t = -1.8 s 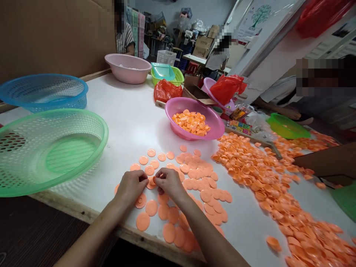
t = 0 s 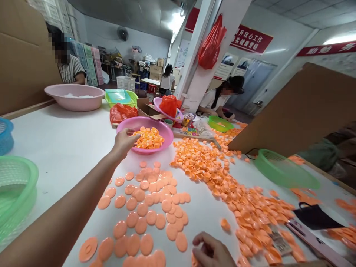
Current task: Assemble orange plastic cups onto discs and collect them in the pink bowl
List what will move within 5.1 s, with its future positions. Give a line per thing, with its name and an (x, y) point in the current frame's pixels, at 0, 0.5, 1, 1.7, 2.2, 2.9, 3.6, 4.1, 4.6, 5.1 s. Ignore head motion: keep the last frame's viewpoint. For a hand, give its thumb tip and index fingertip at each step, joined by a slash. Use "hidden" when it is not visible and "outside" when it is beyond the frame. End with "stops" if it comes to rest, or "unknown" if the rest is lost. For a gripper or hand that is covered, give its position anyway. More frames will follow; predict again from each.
orange plastic cup: hidden (105, 225) (98, 234) (91, 228) (89, 230) hidden hidden hidden hidden hidden
orange plastic disc: hidden (88, 247) (94, 234) (93, 229) (90, 233) hidden hidden hidden hidden hidden
left hand: (144, 136)/(138, 134) (80, 257)/(88, 241) (85, 244)/(89, 233) (83, 235)/(88, 229) (88, 229)/(86, 231) (153, 194)/(156, 183) (143, 180)/(147, 171) (140, 164)/(143, 165) (138, 171)/(140, 172) (144, 172)/(147, 173)

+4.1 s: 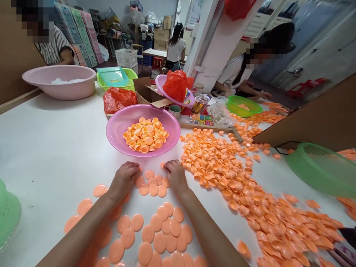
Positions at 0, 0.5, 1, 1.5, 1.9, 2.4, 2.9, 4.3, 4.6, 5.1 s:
orange plastic disc: hidden hidden (176, 174) (179, 177) (182, 178) stops
left hand: (137, 171)/(140, 171) (135, 180)/(136, 182) (141, 182)/(145, 184) (145, 178)/(149, 183) (141, 192)/(141, 196) (138, 212)/(141, 216) (157, 212)/(158, 216) (155, 227)/(161, 228) (159, 231)/(165, 228) (163, 238)/(171, 234)
right hand: (167, 168)/(162, 169) (165, 174)/(162, 177) (174, 175)/(173, 180) (176, 180)/(173, 184) (167, 187)/(165, 191) (159, 201)/(156, 206) (188, 198)/(183, 198) (177, 210)/(175, 218) (184, 216)/(184, 222) (206, 222)/(207, 224)

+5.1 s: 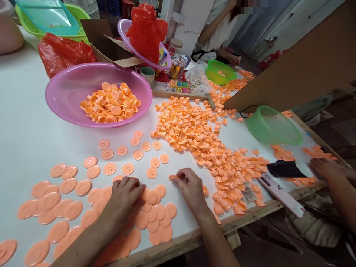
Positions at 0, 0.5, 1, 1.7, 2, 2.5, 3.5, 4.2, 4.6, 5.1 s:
left hand: (138, 196)/(145, 192) (136, 183)/(145, 185) (145, 207)/(146, 209) (138, 198)/(138, 206) (137, 214)/(138, 218) (137, 214)/(142, 218) (118, 211)/(128, 206) (127, 229)/(133, 230) (144, 233)/(144, 234) (146, 217)/(140, 230)
right hand: (177, 176)/(177, 178) (169, 192)/(167, 192) (161, 201)/(154, 198) (188, 192)/(184, 191) (174, 213)/(173, 211) (159, 197)/(153, 192) (162, 210)/(157, 215) (180, 218)/(174, 218) (172, 230)/(173, 234) (156, 240)/(157, 238)

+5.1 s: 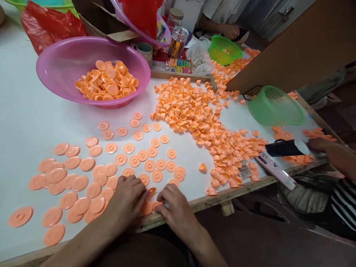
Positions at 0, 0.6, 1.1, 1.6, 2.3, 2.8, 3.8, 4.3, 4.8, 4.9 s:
left hand: (147, 188)/(142, 198) (138, 204)/(138, 211) (127, 208)/(134, 204) (70, 205)/(77, 193) (74, 190)/(79, 195) (64, 149)/(67, 146) (42, 145)/(45, 147) (61, 165)/(62, 162) (54, 157)/(59, 156) (52, 160)/(61, 165)
right hand: (157, 207)/(158, 205) (166, 198)/(162, 203) (171, 190)/(167, 192) (125, 211)/(122, 217) (103, 169)/(103, 177) (88, 137)/(84, 138) (82, 163)/(76, 163) (76, 158)/(74, 163) (95, 156)/(86, 157) (96, 159)/(91, 159)

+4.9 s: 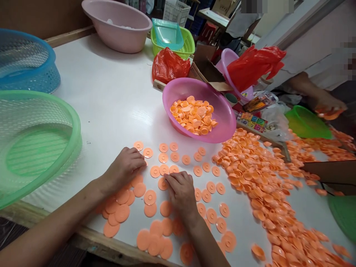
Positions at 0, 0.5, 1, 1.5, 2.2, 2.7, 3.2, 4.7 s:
left hand: (142, 162)/(144, 169) (137, 191)/(141, 189) (137, 187)/(136, 191) (143, 207)/(143, 211) (140, 237)/(141, 241) (146, 230)/(154, 227) (143, 233)/(148, 231) (137, 243)/(146, 248)
right hand: (168, 179)/(162, 176) (175, 189)/(168, 189) (171, 211)/(166, 211) (154, 212)/(156, 213) (172, 237)/(167, 235) (174, 230)/(167, 233) (177, 246)/(174, 259) (190, 260)/(176, 257)

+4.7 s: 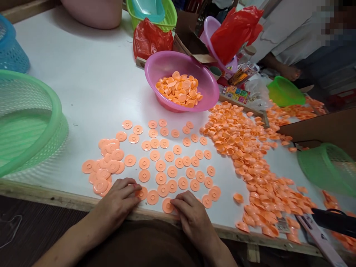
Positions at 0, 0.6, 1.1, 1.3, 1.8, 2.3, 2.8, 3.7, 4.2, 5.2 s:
left hand: (134, 199)/(143, 202) (93, 158)/(97, 157) (90, 143)/(87, 146) (91, 142)/(89, 146) (78, 141)/(86, 139) (78, 135)/(87, 130) (92, 149)/(93, 150) (70, 162)/(79, 157) (58, 170)/(65, 166) (59, 180)/(67, 178)
right hand: (181, 204)/(168, 204) (121, 152)/(119, 153) (123, 145)/(123, 152) (121, 146)/(122, 153) (118, 127)/(114, 134) (108, 126)/(103, 132) (107, 140)/(106, 141) (97, 156)/(101, 157) (113, 159)/(104, 165) (120, 174)/(114, 180)

